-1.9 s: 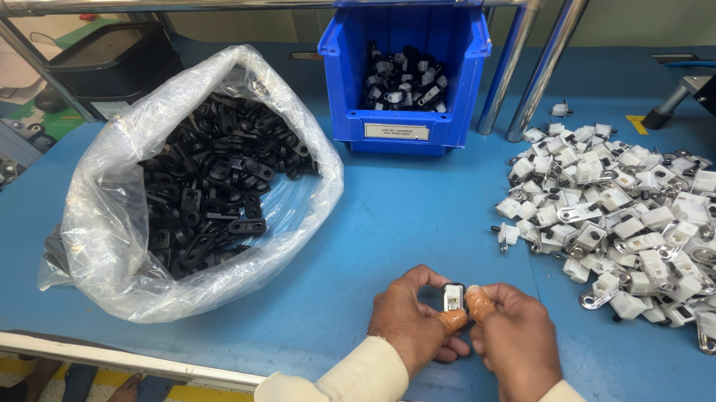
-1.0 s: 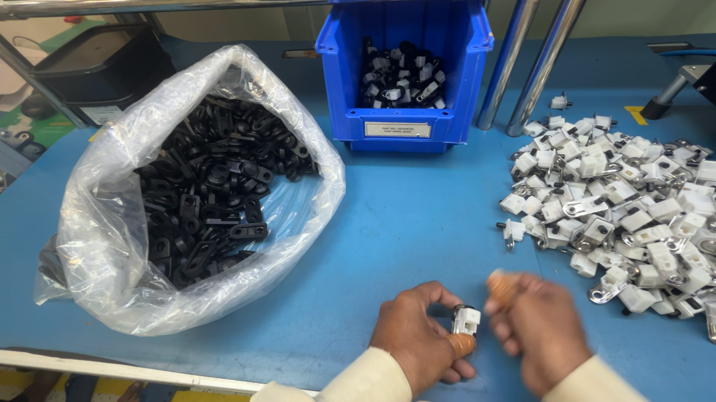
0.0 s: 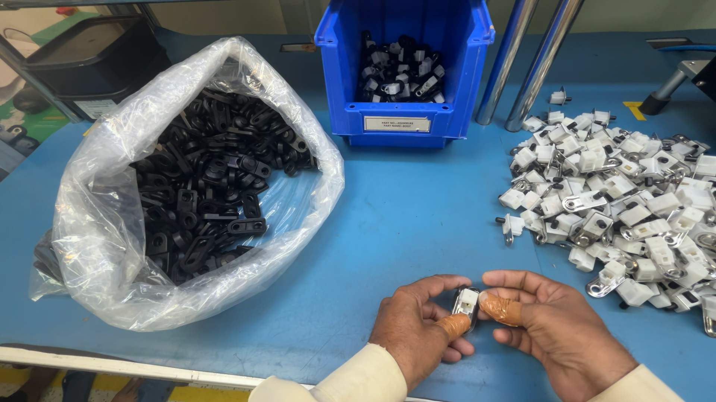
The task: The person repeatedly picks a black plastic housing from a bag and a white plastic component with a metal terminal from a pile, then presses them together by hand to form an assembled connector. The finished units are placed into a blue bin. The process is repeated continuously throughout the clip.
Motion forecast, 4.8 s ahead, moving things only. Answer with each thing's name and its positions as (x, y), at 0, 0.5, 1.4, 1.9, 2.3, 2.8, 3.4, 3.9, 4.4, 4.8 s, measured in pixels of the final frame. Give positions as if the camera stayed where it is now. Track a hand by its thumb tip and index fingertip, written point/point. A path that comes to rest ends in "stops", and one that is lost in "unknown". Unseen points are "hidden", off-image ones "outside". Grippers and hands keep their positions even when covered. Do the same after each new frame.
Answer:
white plastic component with metal terminal: (467, 303) (468, 307) (462, 295) (472, 303) (473, 311) (464, 307) (464, 300) (470, 292) (479, 287) (473, 289)
left hand: (465, 321)/(465, 283) (465, 324)/(474, 288) (465, 313)/(456, 283) (477, 326)/(470, 280) (473, 331)/(478, 295) (478, 325)/(472, 295) (472, 321)/(469, 287) (479, 310)/(468, 276) (487, 312)/(456, 296) (484, 306)/(454, 307)
right hand: (490, 293)/(486, 285) (491, 295)/(500, 297) (492, 304)/(501, 290) (496, 292)/(501, 289) (498, 301)/(509, 300) (487, 327)/(490, 306) (471, 314)/(485, 290) (490, 309)/(500, 289) (487, 292)/(484, 276) (475, 281)/(477, 284)

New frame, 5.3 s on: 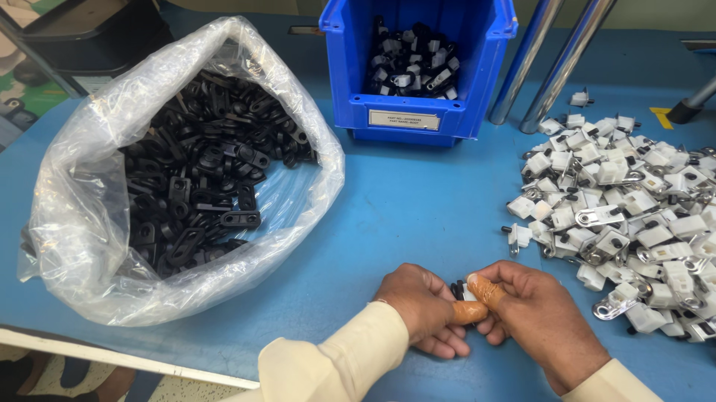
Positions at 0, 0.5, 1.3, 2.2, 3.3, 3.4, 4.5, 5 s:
white plastic component with metal terminal: (470, 290) (465, 284) (456, 272) (467, 279) (487, 291) (490, 291) (496, 261) (489, 264)
black plastic housing: (458, 289) (457, 286) (445, 275) (459, 273) (469, 281) (471, 280) (495, 256) (489, 259)
left hand: (480, 305)/(456, 315) (468, 306)/(459, 323) (464, 294)/(436, 274) (475, 296)/(463, 269) (482, 283)/(473, 274) (484, 286)/(477, 275) (497, 275)/(484, 273) (487, 267)/(478, 276)
right hand: (471, 281)/(470, 291) (466, 279)/(471, 288) (494, 271)/(477, 290) (485, 276)/(474, 295) (495, 280)/(488, 287) (499, 274)/(491, 283) (515, 261)/(501, 276) (530, 264)/(498, 273)

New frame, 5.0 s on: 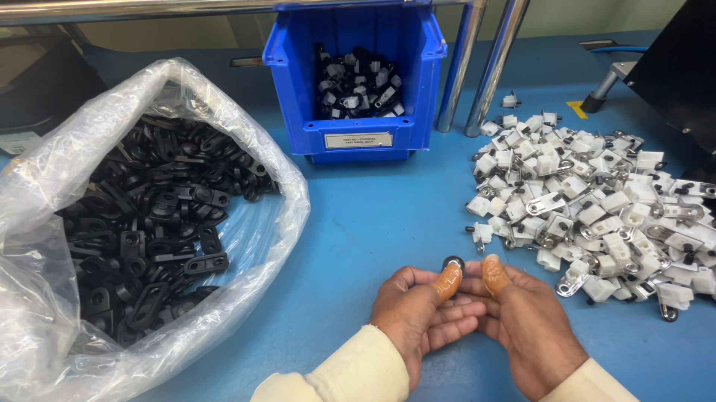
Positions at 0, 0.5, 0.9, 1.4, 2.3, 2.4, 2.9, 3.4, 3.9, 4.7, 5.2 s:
white plastic component with metal terminal: (453, 266) (452, 275) (427, 267) (405, 271) hidden hidden hidden hidden hidden hidden hidden
black plastic housing: (453, 261) (441, 278) (417, 269) (394, 271) hidden hidden hidden hidden hidden hidden hidden
black plastic housing: (206, 264) (206, 264) (206, 264) (206, 264) (220, 258) (221, 258) (227, 255) (237, 231) (369, 278) (407, 291) (432, 305)
white plastic component with metal terminal: (482, 233) (482, 233) (482, 233) (482, 233) (482, 233) (482, 233) (450, 282) (443, 276) (447, 280) (450, 295) (445, 289)
left hand: (452, 270)/(446, 280) (465, 294)/(438, 266) (439, 275)/(422, 263) (408, 280)/(394, 263) (252, 249)/(253, 239) (246, 250)/(247, 244) (236, 269)/(231, 234) (254, 239)/(236, 215) (380, 263)/(364, 265) (407, 272)/(391, 279) (424, 290)/(411, 297)
right hand: (490, 259)/(464, 272) (472, 260)/(459, 260) (450, 249)/(436, 264) (425, 255)/(417, 258) (486, 223)/(486, 206) (489, 244)/(487, 221) (468, 295)/(455, 260) (466, 292)/(449, 257) (466, 284)/(468, 266) (461, 301)/(467, 278) (446, 292)/(457, 274)

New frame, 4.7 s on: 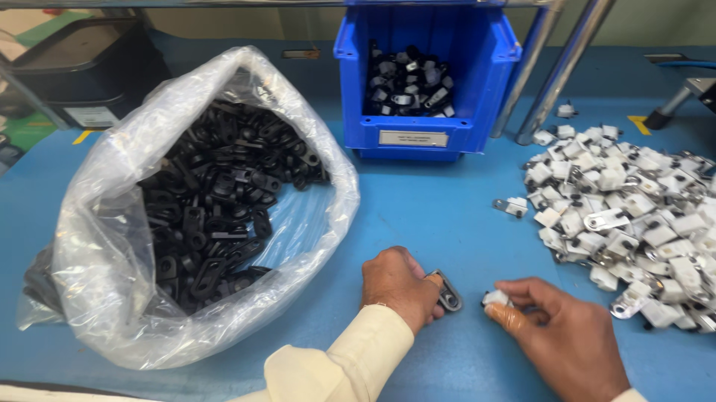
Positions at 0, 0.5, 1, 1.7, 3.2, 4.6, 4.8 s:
black plastic housing: (445, 293) (467, 309) (462, 302) (469, 313) hidden (451, 288) (448, 286)
white plastic component with metal terminal: (497, 300) (489, 293) (475, 294) (477, 291) (469, 292) (463, 283) (463, 284)
left hand: (441, 274)/(424, 280) (457, 294)/(443, 300) (438, 291)/(441, 308) (443, 291)/(442, 308) (452, 300)/(443, 290) (466, 303)/(445, 310) (478, 303)/(450, 317)
right hand: (493, 310)/(501, 288) (479, 299)/(491, 283) (467, 302)/(477, 279) (471, 298)/(475, 286) (462, 300)/(463, 273) (457, 279)/(459, 275) (456, 281)/(455, 280)

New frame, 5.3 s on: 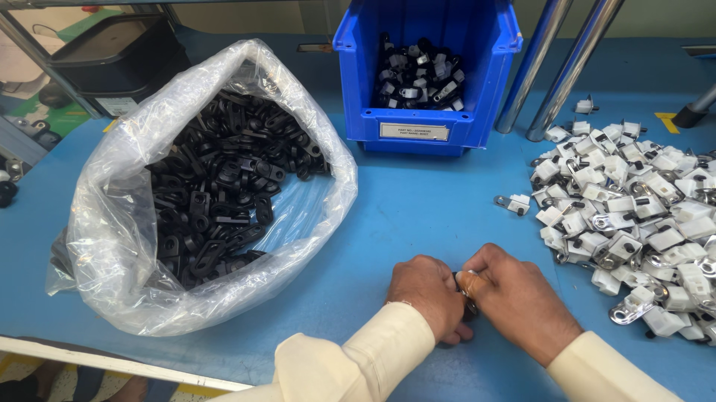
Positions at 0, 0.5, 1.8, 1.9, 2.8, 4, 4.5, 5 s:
black plastic housing: (468, 304) (450, 280) (451, 272) (460, 271) (463, 269) (471, 279) (489, 264) (491, 263)
white plastic component with metal terminal: (460, 279) (456, 274) (456, 279) (456, 280) (459, 276) (471, 287) (491, 269) (490, 268)
left hand: (462, 301)/(457, 305) (469, 298)/(447, 300) (469, 296)/(462, 272) (463, 297)/(456, 272) (464, 291)/(454, 273) (476, 292)/(467, 286) (486, 276)/(488, 286) (489, 276)/(488, 281)
right hand: (461, 273)/(467, 275) (457, 273)/(461, 280) (487, 291)/(482, 277) (487, 301)/(485, 279) (483, 282)/(473, 301) (495, 276)/(487, 287) (517, 264)/(499, 284) (523, 264)/(504, 285)

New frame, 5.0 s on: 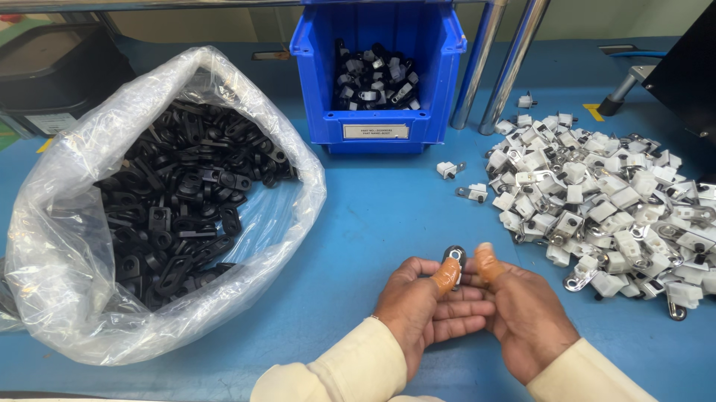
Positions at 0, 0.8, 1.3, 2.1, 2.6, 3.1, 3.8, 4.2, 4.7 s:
black plastic housing: (454, 255) (456, 268) (461, 281) (435, 287) hidden hidden hidden hidden hidden
white plastic component with metal terminal: (454, 259) (461, 271) (456, 276) (446, 284) hidden hidden hidden hidden hidden
white plastic component with metal terminal: (447, 170) (447, 170) (447, 170) (447, 170) (433, 208) (423, 236) (464, 291) (483, 304) (475, 306)
black plastic housing: hidden hidden hidden hidden hidden hidden (294, 222) (294, 215) (364, 229)
left hand: (454, 267)/(453, 272) (459, 270)/(448, 278) (445, 267)/(450, 282) (451, 298)/(436, 280) (272, 232)/(275, 233) (289, 190)/(276, 170) (279, 236)/(274, 221) (306, 235)/(290, 205) (350, 226)/(358, 216)
right hand: (483, 253)/(468, 275) (476, 254)/(465, 264) (482, 288)/(466, 261) (463, 272)/(455, 281) (445, 170)/(445, 163) (420, 250)/(419, 226) (460, 298)/(455, 271) (478, 316)/(481, 294) (468, 317)/(472, 289)

